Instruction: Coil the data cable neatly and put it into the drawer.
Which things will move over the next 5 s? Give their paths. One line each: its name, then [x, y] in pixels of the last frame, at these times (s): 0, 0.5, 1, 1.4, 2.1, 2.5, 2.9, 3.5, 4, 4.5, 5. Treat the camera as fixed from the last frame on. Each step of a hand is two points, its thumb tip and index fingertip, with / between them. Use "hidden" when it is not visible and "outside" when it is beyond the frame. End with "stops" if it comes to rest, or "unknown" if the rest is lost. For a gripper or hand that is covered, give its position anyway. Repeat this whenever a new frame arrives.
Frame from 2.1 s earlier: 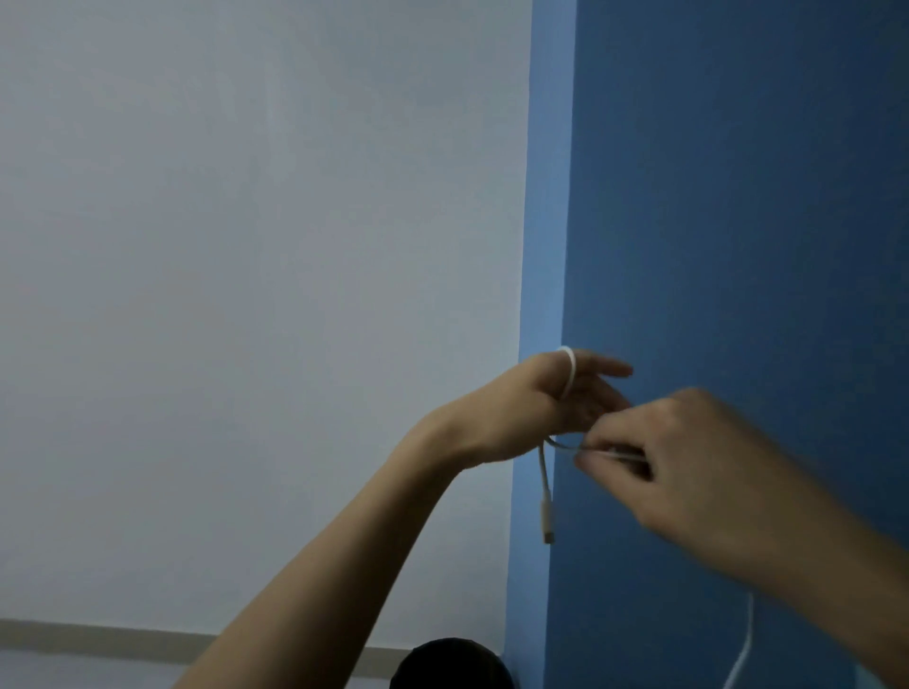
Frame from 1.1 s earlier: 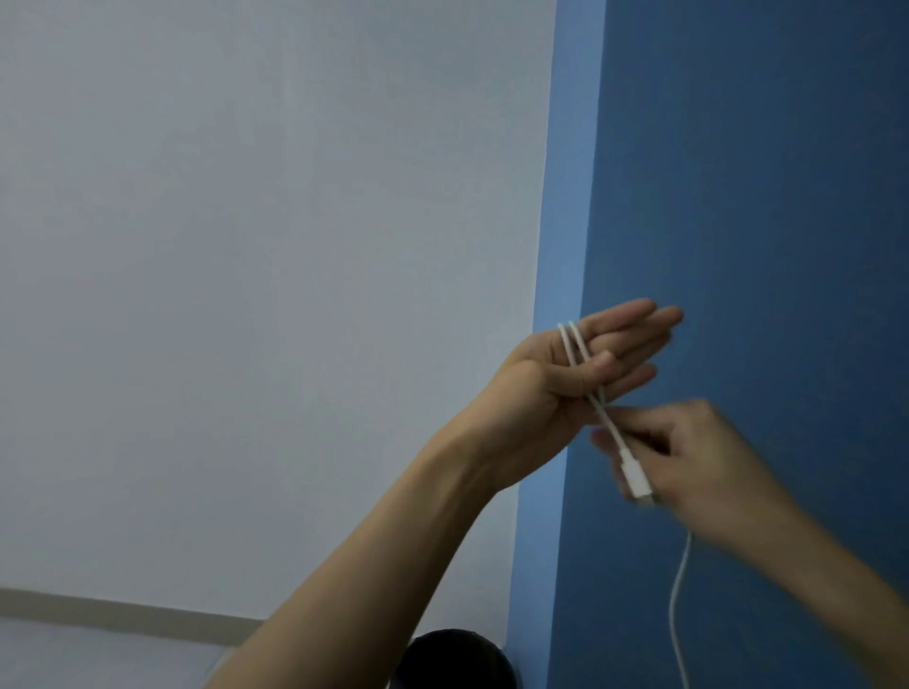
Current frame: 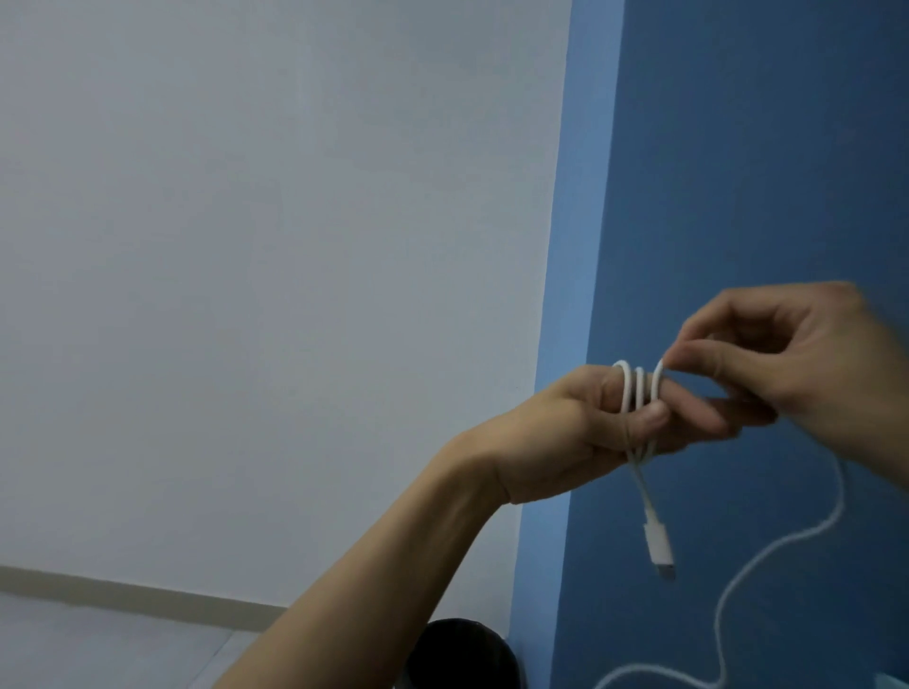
white data cable: [639, 398] [631, 376] [623, 396] [631, 408] [595, 380] [640, 412] [670, 404] [627, 401] [660, 412] [633, 437] [665, 404]
left hand: [663, 419]/[722, 435] [671, 411]/[727, 332] [647, 412]/[690, 405] [659, 433]/[731, 438] [617, 411]/[658, 369] [667, 440]/[733, 454] [704, 433]/[787, 435] [633, 436]/[675, 423] [687, 430]/[721, 464] [684, 378]/[662, 446] [662, 323]/[716, 453]
right hand: [697, 347]/[667, 352] [638, 406]/[635, 446] [654, 412]/[666, 440] [641, 353]/[652, 360] [665, 478]/[667, 513] [684, 401]/[708, 425] [704, 361]/[678, 376] [687, 463]/[704, 497] [674, 374]/[660, 391] [732, 400]/[634, 380] [704, 377]/[686, 413]

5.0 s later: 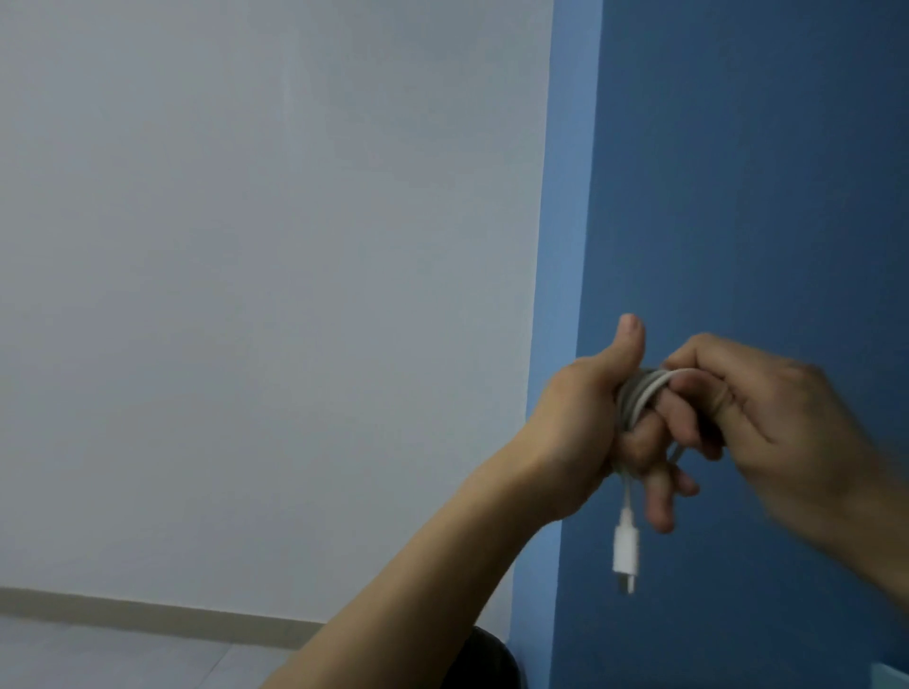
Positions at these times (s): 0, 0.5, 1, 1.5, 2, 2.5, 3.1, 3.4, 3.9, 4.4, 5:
white data cable: [639, 398] [632, 384] [623, 408] [666, 392] [655, 402] [625, 419] [624, 427] [618, 428] [624, 450] [679, 478] [640, 471]
left hand: [636, 318]/[688, 444] [645, 365]/[668, 438] [627, 337]/[639, 401] [625, 366]/[627, 388] [632, 437]/[611, 398] [619, 420]/[614, 416] [626, 408]/[614, 413] [597, 399]/[601, 413] [603, 465]/[610, 459] [598, 459]/[604, 486] [633, 423]/[638, 468]
right hand: [675, 370]/[661, 406] [655, 375]/[659, 403] [656, 378]/[653, 414] [680, 359]/[694, 416] [678, 381]/[691, 439] [648, 415]/[673, 469] [640, 432]/[642, 476] [613, 441]/[624, 479] [643, 445]/[623, 468] [675, 444]/[722, 484] [655, 444]/[670, 488]

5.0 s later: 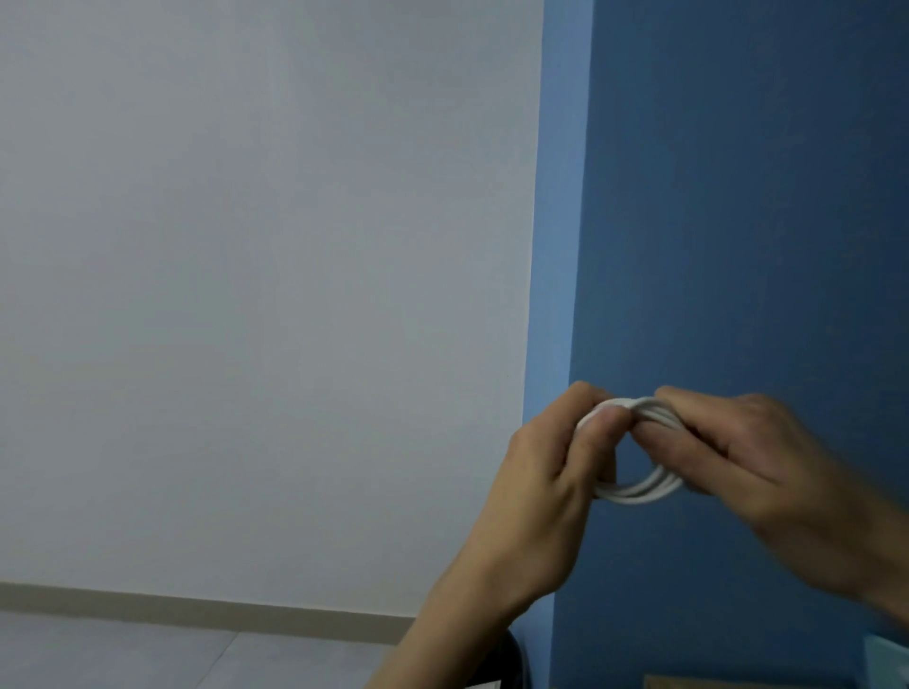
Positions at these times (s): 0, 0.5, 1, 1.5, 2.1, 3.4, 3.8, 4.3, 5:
white data cable: [635, 449] [629, 453] [629, 416] [619, 431] [607, 445] [567, 444] [592, 442] [609, 449] [571, 444]
left hand: [628, 400]/[633, 447] [624, 406]/[610, 459] [625, 370]/[597, 419] [609, 393]/[591, 427] [588, 406]/[568, 445] [557, 410]/[541, 445] [582, 418]/[575, 448] [592, 411]/[587, 446] [551, 404]/[544, 445]
right hand: [650, 420]/[665, 466] [732, 451]/[688, 467] [709, 479]/[650, 402] [589, 435]/[654, 418] [574, 447]/[577, 467] [594, 486]/[591, 460] [560, 439]/[580, 415] [663, 470]/[586, 441] [664, 474]/[630, 455]

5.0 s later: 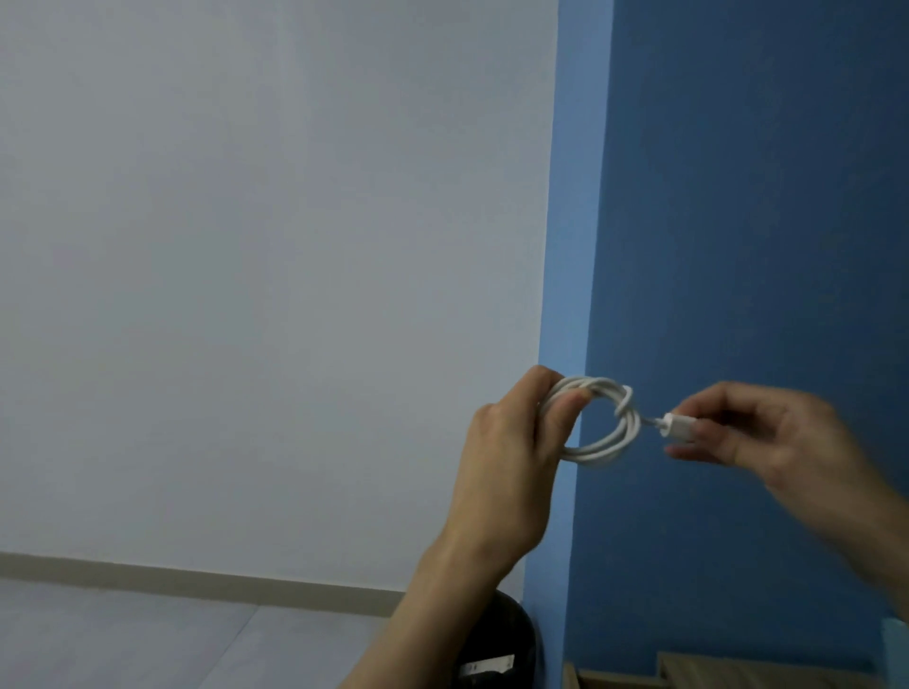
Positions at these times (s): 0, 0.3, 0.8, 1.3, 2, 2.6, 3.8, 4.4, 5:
white data cable: [599, 419] [614, 441] [622, 429] [594, 428] [585, 446] [604, 472] [564, 469] [581, 471] [613, 495]
left hand: [578, 379]/[571, 421] [604, 405]/[594, 431] [518, 404]/[578, 430] [573, 450]/[569, 412] [564, 428]/[563, 436] [549, 467]/[569, 460] [552, 420]/[544, 424] [571, 424]/[561, 432] [606, 447]/[607, 429]
right hand: [701, 447]/[659, 430] [706, 432]/[623, 442] [660, 405]/[648, 454] [611, 413]/[633, 465] [621, 430]/[588, 444] [650, 468]/[632, 511] [623, 471]/[621, 465] [690, 520]/[630, 452] [717, 435]/[643, 443]

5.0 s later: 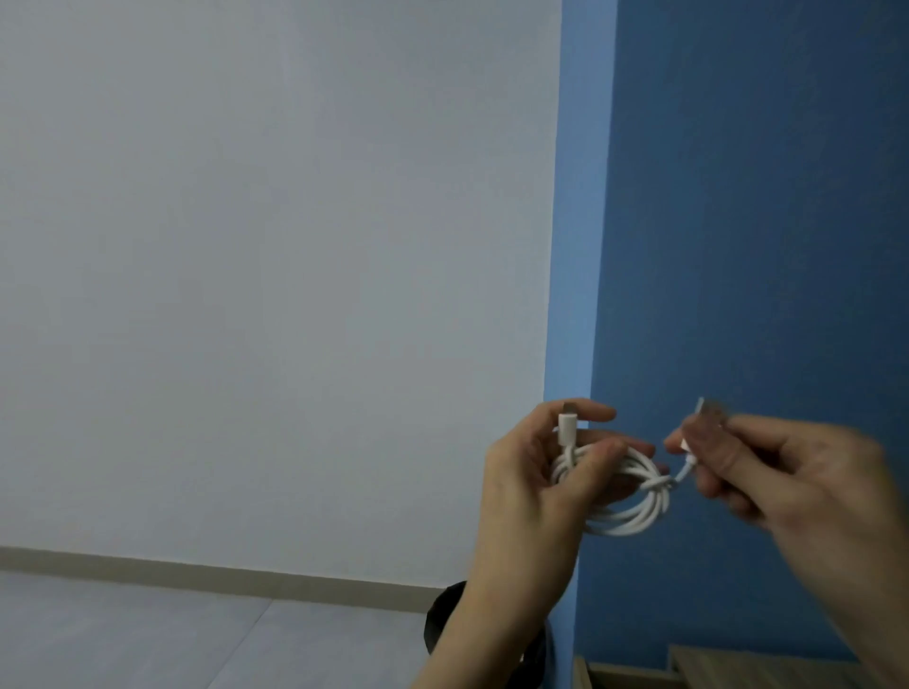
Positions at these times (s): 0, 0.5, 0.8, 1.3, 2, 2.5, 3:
white data cable: [621, 487] [612, 476] [634, 495] [686, 494] outside outside outside
wooden nightstand drawer: [622, 676] [622, 676] [622, 676] [622, 676] [622, 676] outside [686, 688]
left hand: [614, 439]/[614, 421] [586, 422]/[598, 406] [621, 433]/[631, 416] [654, 478]/[700, 497] outside outside outside
right hand: [726, 424]/[651, 434] [727, 455]/[640, 426] [711, 506]/[624, 472] [763, 503]/[687, 452] outside outside outside

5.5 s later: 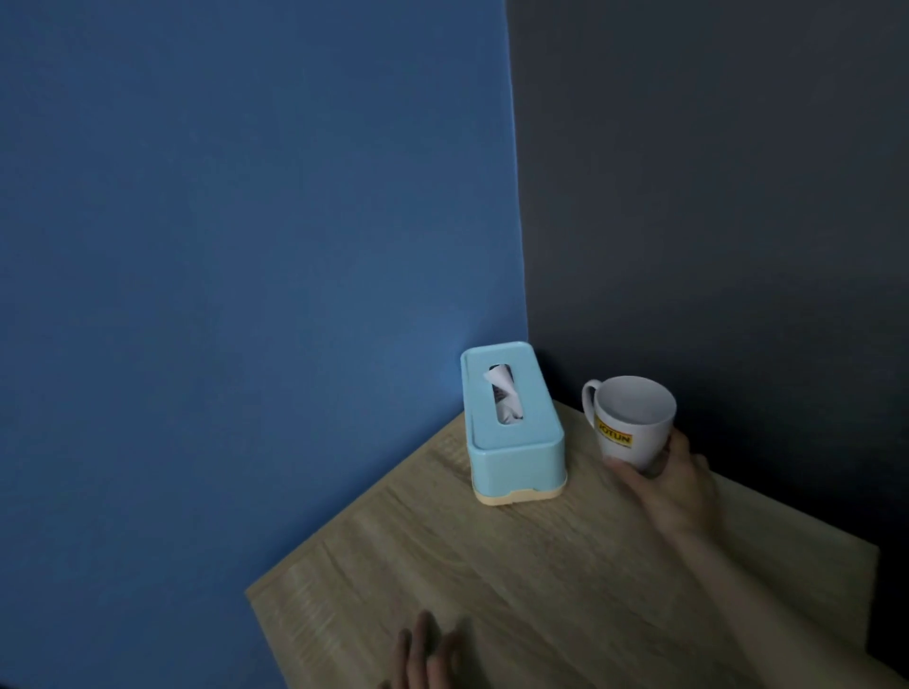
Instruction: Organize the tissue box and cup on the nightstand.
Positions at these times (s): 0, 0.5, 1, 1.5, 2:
light blue tissue box: [511, 420] [512, 414] [540, 386] [549, 381] [548, 387]
white mug with yellow logo: [632, 422] [666, 415] [678, 414] [683, 411] [673, 425]
left hand: outside/[380, 654] [521, 464]/[513, 406] [584, 430]/[567, 378] [586, 411]/[575, 359] [562, 512]/[533, 434]
right hand: [606, 462]/[662, 428] [624, 475]/[681, 438] [627, 468]/[692, 446] [645, 469]/[706, 438] [637, 472]/[702, 441]

